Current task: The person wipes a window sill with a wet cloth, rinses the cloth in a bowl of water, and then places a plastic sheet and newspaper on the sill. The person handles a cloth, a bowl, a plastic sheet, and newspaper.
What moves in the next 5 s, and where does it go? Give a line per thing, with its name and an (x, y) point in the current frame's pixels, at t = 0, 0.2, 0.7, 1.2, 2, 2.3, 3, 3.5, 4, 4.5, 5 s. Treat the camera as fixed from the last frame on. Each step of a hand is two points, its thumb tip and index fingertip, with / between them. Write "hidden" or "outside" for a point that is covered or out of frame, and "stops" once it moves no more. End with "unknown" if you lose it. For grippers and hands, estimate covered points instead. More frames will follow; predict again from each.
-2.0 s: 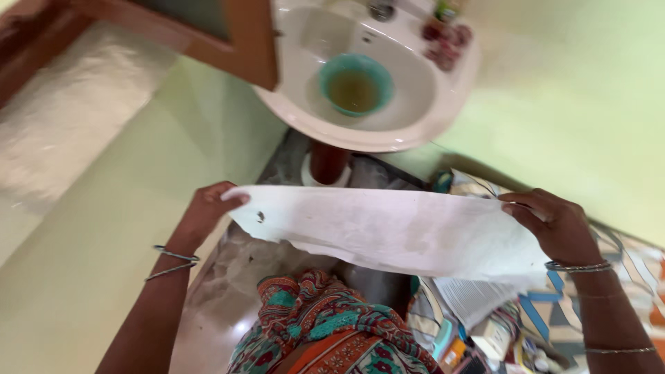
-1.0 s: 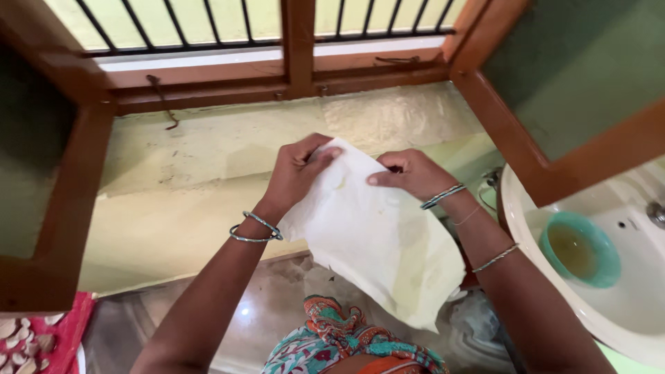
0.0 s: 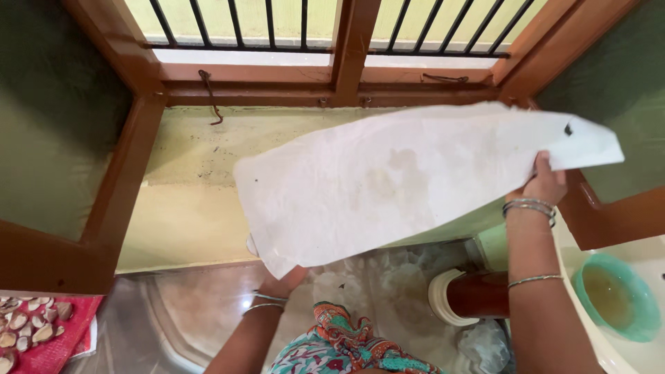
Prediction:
long white plastic sheet: (405, 182) (395, 184) (370, 159) (302, 158) (307, 146) (303, 138) (301, 129) (288, 136) (286, 132) (292, 133) (292, 133)
left hand: (316, 251)/(312, 230) (239, 230)/(291, 213) (269, 202)/(271, 195) (189, 196)/(182, 192) (191, 183)/(168, 151) (186, 172)/(155, 143) (199, 171)/(177, 158) (185, 159)/(146, 146) (229, 147)/(204, 124) (241, 137)/(210, 111) (208, 126)/(183, 102)
right hand: (542, 153)/(547, 142) (530, 169)/(535, 160) (499, 174)/(507, 172) (444, 171)/(455, 158) (435, 145)/(444, 130) (426, 144)/(435, 129) (415, 140)/(425, 127) (406, 146)/(411, 121) (409, 133)/(408, 114) (311, 161)/(312, 135) (382, 138)/(396, 114)

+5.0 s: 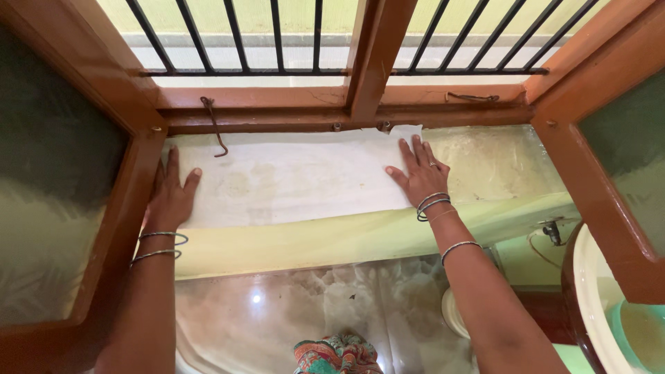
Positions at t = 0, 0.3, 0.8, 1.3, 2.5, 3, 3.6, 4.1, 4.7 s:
white printed text sheet: hidden hidden hidden hidden outside outside outside outside (467, 315)
left hand: (199, 170)/(172, 145) (185, 171)/(160, 152) (195, 166)/(164, 148) (217, 207)/(194, 182) outside outside outside outside (414, 323)/(435, 325)
right hand: (388, 168)/(403, 140) (383, 166)/(397, 138) (351, 232)/(354, 197) (365, 256)/(355, 216) outside outside outside outside outside

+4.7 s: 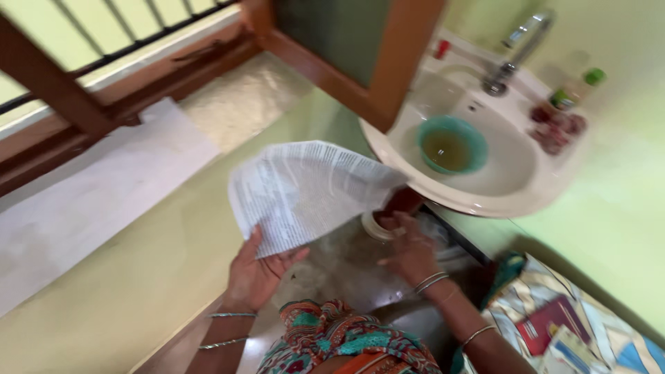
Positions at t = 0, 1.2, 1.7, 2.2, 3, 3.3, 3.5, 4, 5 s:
white printed text sheet: (306, 192) (230, 129) (235, 95) (241, 92) (246, 85) stops
left hand: (256, 228)/(281, 217) (171, 193)/(178, 186) (198, 144)/(195, 145) (212, 135)/(217, 146) (227, 139)/(214, 115) (231, 146)/(217, 122) (266, 157)/(253, 131) (424, 297)/(438, 272) (437, 342)/(445, 324)
right hand: (378, 265)/(385, 225) (295, 124)/(301, 130) (305, 96)/(313, 91) (299, 105)/(305, 99) (283, 153)/(282, 146) (330, 194)/(330, 187) (371, 235)/(371, 229) (430, 358)/(430, 354) outside

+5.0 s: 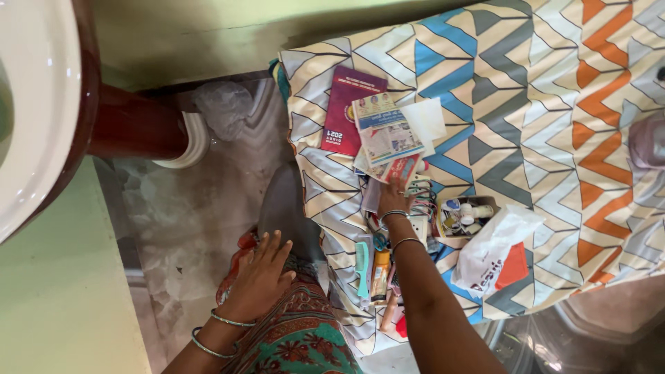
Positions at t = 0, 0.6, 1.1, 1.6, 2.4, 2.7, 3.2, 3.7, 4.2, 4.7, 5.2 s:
folded colour newspaper: (388, 135) (287, 187) (121, 319) outside outside outside outside outside outside outside outside
left hand: (293, 273)/(288, 240) (254, 239)/(245, 217) (120, 311)/(142, 291) outside outside outside outside outside outside outside outside
right hand: (382, 194)/(384, 178) (288, 242)/(280, 210) outside (128, 278)/(128, 251) outside outside outside outside outside outside outside

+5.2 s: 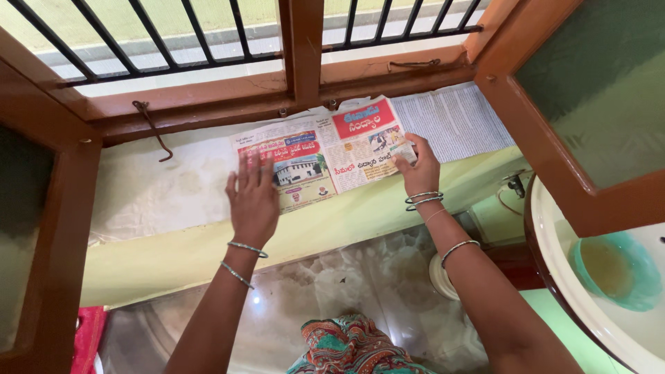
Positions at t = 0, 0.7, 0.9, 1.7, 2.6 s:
folded colour newspaper: (322, 156) (308, 155) stops
left hand: (273, 187)/(268, 155) (305, 173)/(293, 138) (302, 175)/(290, 139) (286, 167)/(273, 134) (293, 175)/(275, 142)
right hand: (394, 159)/(408, 135) (367, 156)/(357, 135) (307, 171)/(306, 141) (389, 179)/(411, 153) (394, 205)/(406, 177)

